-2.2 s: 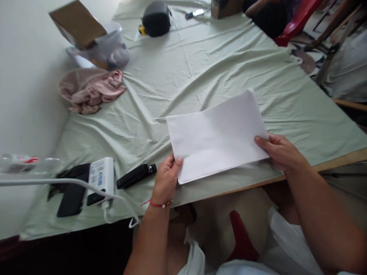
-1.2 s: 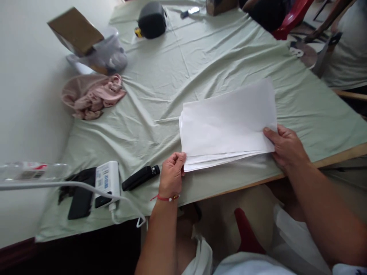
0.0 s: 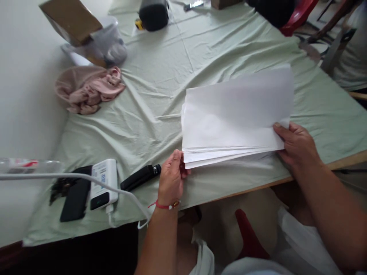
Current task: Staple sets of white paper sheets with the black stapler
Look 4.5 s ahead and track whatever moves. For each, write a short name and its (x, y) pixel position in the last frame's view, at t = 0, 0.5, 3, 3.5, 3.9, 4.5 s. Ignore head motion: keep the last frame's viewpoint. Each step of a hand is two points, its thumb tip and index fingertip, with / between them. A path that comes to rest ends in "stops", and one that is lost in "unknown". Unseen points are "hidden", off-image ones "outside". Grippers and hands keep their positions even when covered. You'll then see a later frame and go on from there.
stack of white paper sheets: (236, 119) (225, 130) (226, 131) (225, 120) (225, 139) (224, 117)
left hand: (184, 147)/(187, 158) (182, 150)/(177, 161) (189, 155)/(186, 152) (186, 154)/(182, 147) (190, 156)/(184, 151) (188, 154)/(186, 145)
right hand: (267, 125)/(273, 122) (260, 128)/(263, 128) (254, 138)/(257, 136) (258, 135)/(263, 132) (255, 140)/(254, 134) (260, 129)/(259, 132)

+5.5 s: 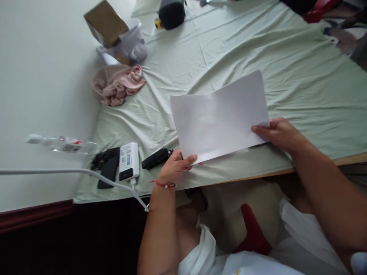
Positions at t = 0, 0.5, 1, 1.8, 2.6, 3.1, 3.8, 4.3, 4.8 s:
stack of white paper sheets: (221, 120) (209, 117) (214, 110) (211, 118) (221, 116) (238, 113) (245, 112) (244, 109) (241, 109)
left hand: (200, 155)/(197, 161) (187, 150)/(183, 150) (144, 154)/(145, 153) (163, 150)/(168, 148) (152, 149)/(148, 145) (194, 146)/(189, 142) (207, 139)/(204, 144) (206, 140)/(202, 145) (198, 137)/(198, 149)
right hand: (249, 129)/(256, 135) (242, 131)/(247, 132) (239, 124)/(245, 126) (238, 128)/(239, 129) (249, 127)/(253, 129) (268, 129)/(275, 128) (277, 124)/(282, 122) (274, 122)/(277, 117) (270, 122)/(272, 119)

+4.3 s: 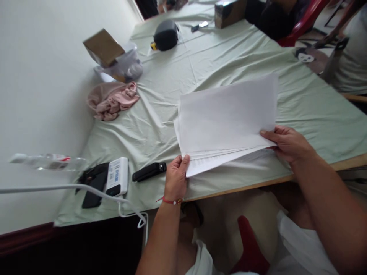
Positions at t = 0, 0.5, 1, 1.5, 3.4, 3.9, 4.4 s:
stack of white paper sheets: (228, 124) (225, 125) (220, 134) (226, 130) (222, 131) (223, 131) (223, 126)
left hand: (193, 155)/(191, 158) (185, 153)/(186, 163) (185, 153)/(186, 151) (178, 158)/(173, 157) (186, 153)/(184, 148) (190, 153)/(185, 148) (190, 154)/(188, 152)
right hand: (257, 135)/(259, 130) (253, 135)/(255, 132) (254, 139)/(253, 138) (253, 134)/(258, 124) (247, 138)/(251, 128) (247, 140)/(250, 126) (249, 138)/(253, 134)

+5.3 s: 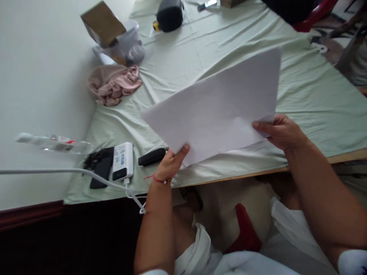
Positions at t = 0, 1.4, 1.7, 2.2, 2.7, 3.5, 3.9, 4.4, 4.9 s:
stack of white paper sheets: (219, 109) (219, 105) (208, 116) (203, 120) (203, 120) (227, 111) (226, 122) (229, 110) (225, 112)
left hand: (188, 144)/(189, 139) (157, 150)/(157, 149) (134, 155)/(138, 153) (158, 151)/(162, 147) (164, 153)/(168, 149) (169, 141)/(173, 139) (197, 138)/(188, 141) (190, 132)/(185, 143) (184, 132)/(182, 140)
right hand: (253, 125)/(256, 123) (240, 127)/(249, 124) (230, 133)/(238, 133) (225, 134)/(230, 135) (222, 133)/(230, 135) (253, 125)/(260, 124) (258, 123)/(261, 122) (261, 115)/(264, 114) (257, 119)/(259, 115)

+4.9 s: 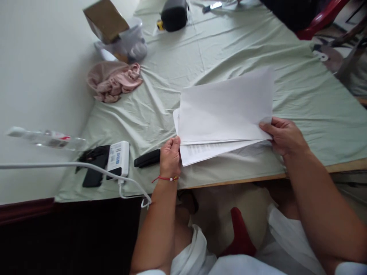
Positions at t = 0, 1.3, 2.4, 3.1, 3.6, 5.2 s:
stack of white paper sheets: (225, 116) (230, 108) (225, 127) (235, 112) (235, 130) (239, 105)
left hand: (183, 135)/(180, 142) (192, 139)/(184, 147) (185, 134)/(187, 138) (185, 142)/(176, 139) (195, 141)/(192, 133) (199, 149)/(195, 144)
right hand: (256, 124)/(259, 121) (258, 120)/(266, 116) (258, 136)/(258, 134) (265, 125)/(275, 111) (255, 132)/(262, 121) (266, 125)/(270, 118)

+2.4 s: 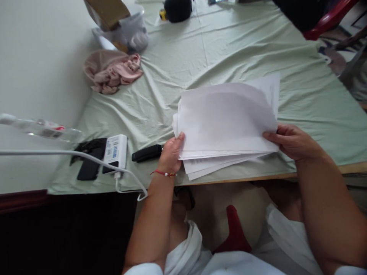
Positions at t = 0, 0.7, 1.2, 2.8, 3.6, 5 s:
stack of white paper sheets: (228, 125) (239, 110) (237, 128) (243, 102) (231, 115) (235, 120)
left hand: (186, 129)/(187, 134) (187, 138)/(177, 134) (196, 138)/(193, 129) (200, 146)/(196, 141) (194, 139)/(189, 131) (193, 138)/(186, 136)
right hand: (261, 135)/(260, 133) (268, 124)/(279, 110) (257, 131)/(265, 120) (270, 124)/(274, 118) (258, 129)/(264, 120) (254, 131)/(264, 123)

